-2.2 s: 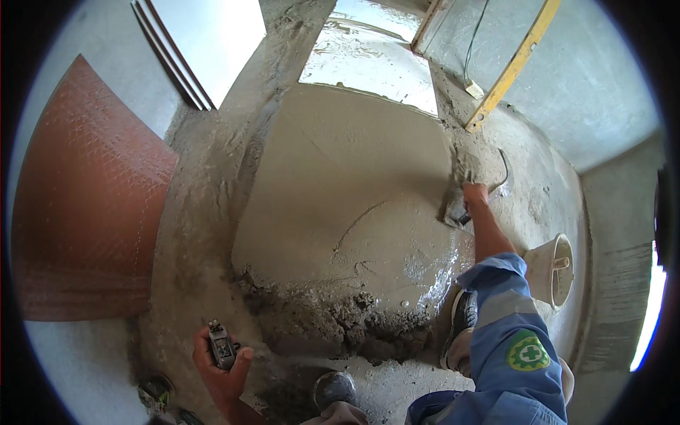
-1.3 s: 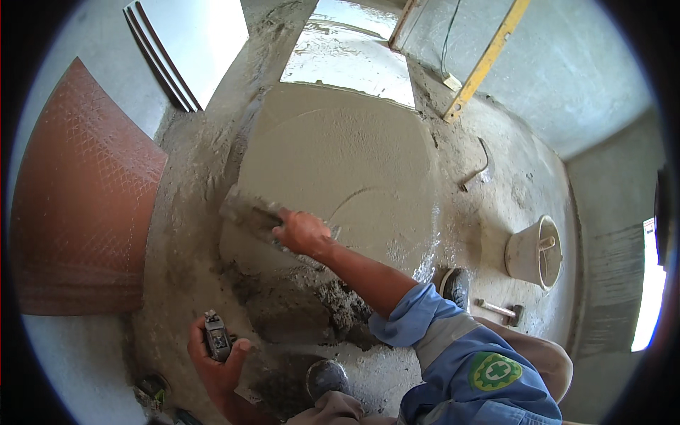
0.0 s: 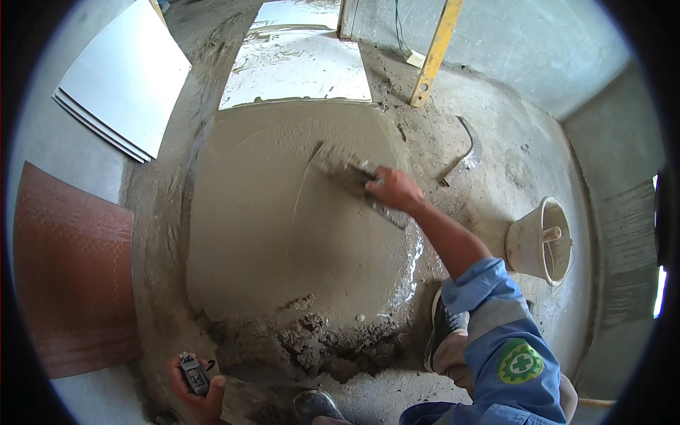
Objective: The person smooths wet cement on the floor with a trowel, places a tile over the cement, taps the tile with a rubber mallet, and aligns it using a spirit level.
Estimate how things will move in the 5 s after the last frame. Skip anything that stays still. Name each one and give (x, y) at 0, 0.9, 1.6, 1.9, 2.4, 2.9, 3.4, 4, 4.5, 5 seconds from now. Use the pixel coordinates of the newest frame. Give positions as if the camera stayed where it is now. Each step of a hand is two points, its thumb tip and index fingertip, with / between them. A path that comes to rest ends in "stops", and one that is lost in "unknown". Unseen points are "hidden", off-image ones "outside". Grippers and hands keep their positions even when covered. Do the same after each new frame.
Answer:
rectangular cement trowel: (363, 184) (277, 155) (240, 249) (343, 196) (376, 214) (249, 279) (315, 187) (231, 281) (318, 178) (237, 263)
small tape measure: (194, 375) (193, 388) (188, 388) (186, 386) (188, 392) (185, 395) (190, 389) (191, 387) (192, 386) (202, 380)
left hand: (217, 378)/(182, 354) (214, 390)/(187, 376) (210, 390)/(186, 376) (206, 389)/(183, 373) (210, 393)/(181, 375) (206, 398)/(180, 381) (209, 390)/(185, 376) (215, 388)/(186, 372) (213, 386)/(187, 373) (228, 384)/(194, 369)
right hand: (370, 187)/(376, 177) (275, 148)/(281, 161) (244, 263)/(249, 247) (346, 195)/(358, 186) (380, 216)/(387, 216) (265, 285)/(264, 266) (320, 188)/(332, 176) (239, 296)/(238, 277) (321, 176)/(332, 172) (246, 263)/(252, 246)

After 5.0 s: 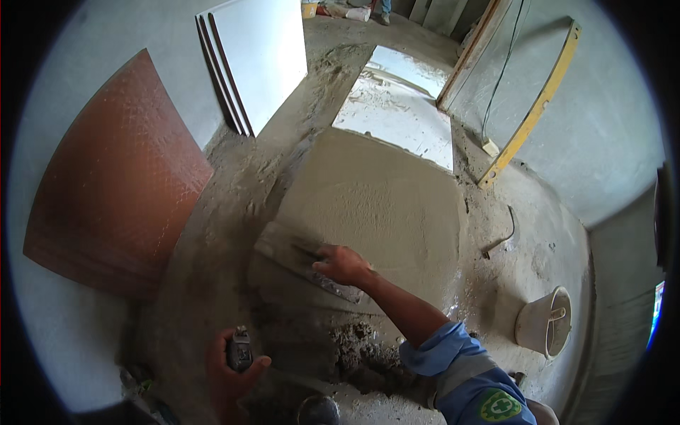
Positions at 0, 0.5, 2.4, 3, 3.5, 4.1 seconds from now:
rectangular cement trowel: (306, 260) (386, 217) (389, 306) (430, 235) (405, 311) (363, 272)
small tape measure: (240, 350) (237, 351) (236, 343) (238, 340) (236, 337) (231, 337)
left hand: (269, 362)/(236, 337) (266, 360)/(232, 337) (262, 354)/(238, 326) (261, 349)/(231, 321) (257, 347)/(234, 321) (254, 347)/(224, 319)
right hand: (317, 263)/(323, 251) (390, 220)/(398, 220) (408, 312)/(413, 303) (441, 235)/(443, 234) (421, 325)/(425, 312) (371, 285)/(375, 272)

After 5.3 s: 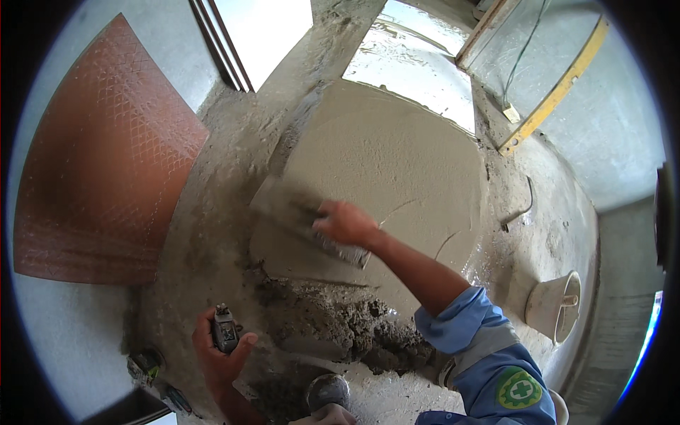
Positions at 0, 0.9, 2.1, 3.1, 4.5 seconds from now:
rectangular cement trowel: (308, 221) (476, 263) (544, 261) hidden hidden
small tape measure: (224, 329) (207, 334) (183, 348) (187, 377) (187, 377)
large white tile with brown back: (104, 165) (104, 165) (104, 165) (113, 161) (117, 155)
left hand: (254, 335)/(221, 315) (232, 340)/(206, 315) (196, 343)/(176, 342) (64, 247)/(64, 258) (63, 246)/(62, 259)
right hand: (317, 226)/(322, 214) (479, 259)/(479, 265) (553, 280)/(557, 266) (485, 252)/(489, 240) (462, 278)/(463, 249)

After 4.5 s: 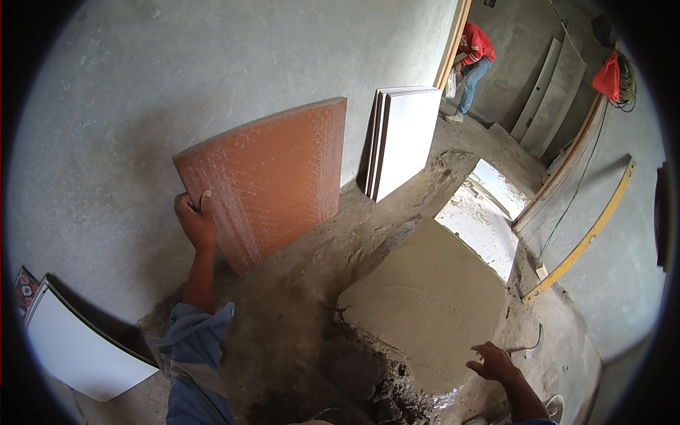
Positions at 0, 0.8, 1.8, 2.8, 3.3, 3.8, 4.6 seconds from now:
large white tile with brown back: (274, 178) (273, 179) (308, 211) (345, 281) (423, 267) (430, 301) (424, 294)
left hand: (208, 193)/(193, 198) (205, 169)/(181, 143) (249, 253)/(218, 235) (265, 289)/(279, 286) (375, 293)/(380, 279) (401, 311)/(403, 308) (391, 293)/(393, 294)

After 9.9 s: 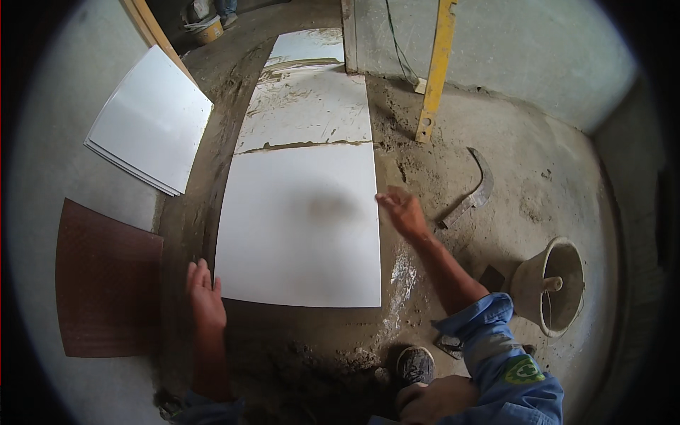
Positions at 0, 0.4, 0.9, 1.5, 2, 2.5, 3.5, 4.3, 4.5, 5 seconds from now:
rubber mallet with wooden handle: hidden (493, 352) (493, 352) (507, 346) (519, 340) (375, 213) (304, 185) (302, 183) (299, 168) (292, 170)
left hand: (199, 267)/(195, 263) (207, 276)/(195, 255) (220, 341)/(190, 311) (279, 290)/(259, 255) (324, 259)/(296, 215) stops
right hand: (378, 197)/(389, 193) (489, 254)/(487, 259) (471, 296)/(474, 294) (496, 337)/(505, 336) (503, 354)/(503, 359) (398, 248)/(408, 255) (317, 216)/(332, 210) (325, 207)/(335, 204) (318, 204)/(324, 205) (317, 209)/(318, 200)

